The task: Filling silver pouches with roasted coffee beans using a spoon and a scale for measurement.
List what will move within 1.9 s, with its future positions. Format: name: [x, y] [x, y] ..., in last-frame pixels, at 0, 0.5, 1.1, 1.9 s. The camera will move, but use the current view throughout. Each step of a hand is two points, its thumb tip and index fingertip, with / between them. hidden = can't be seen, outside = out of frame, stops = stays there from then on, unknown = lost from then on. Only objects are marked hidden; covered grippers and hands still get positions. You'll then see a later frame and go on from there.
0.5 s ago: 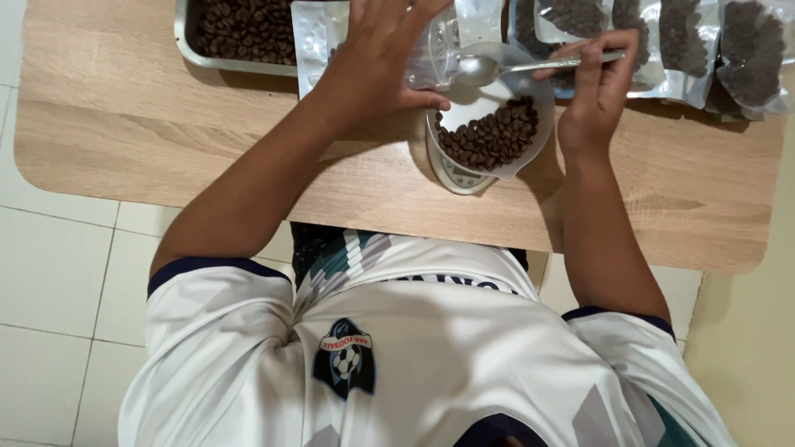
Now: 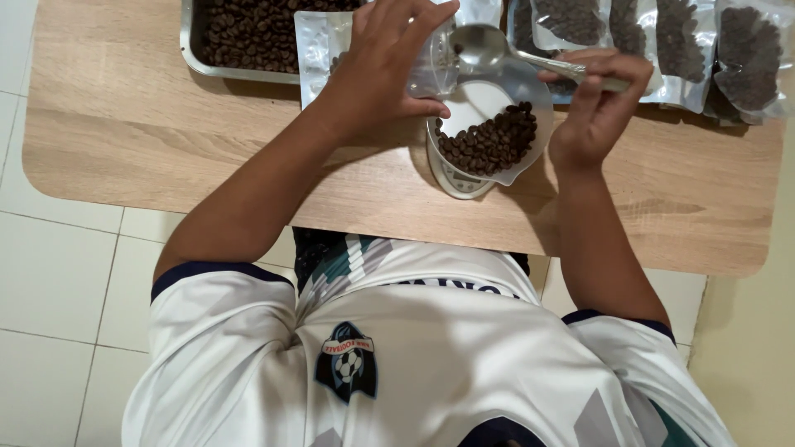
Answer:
metal spoon: [537, 62] [526, 104] [535, 73] [561, 65]
right hand: [603, 73]/[603, 64] [591, 54]/[580, 67] [604, 48]/[590, 57] [628, 70]/[617, 65]

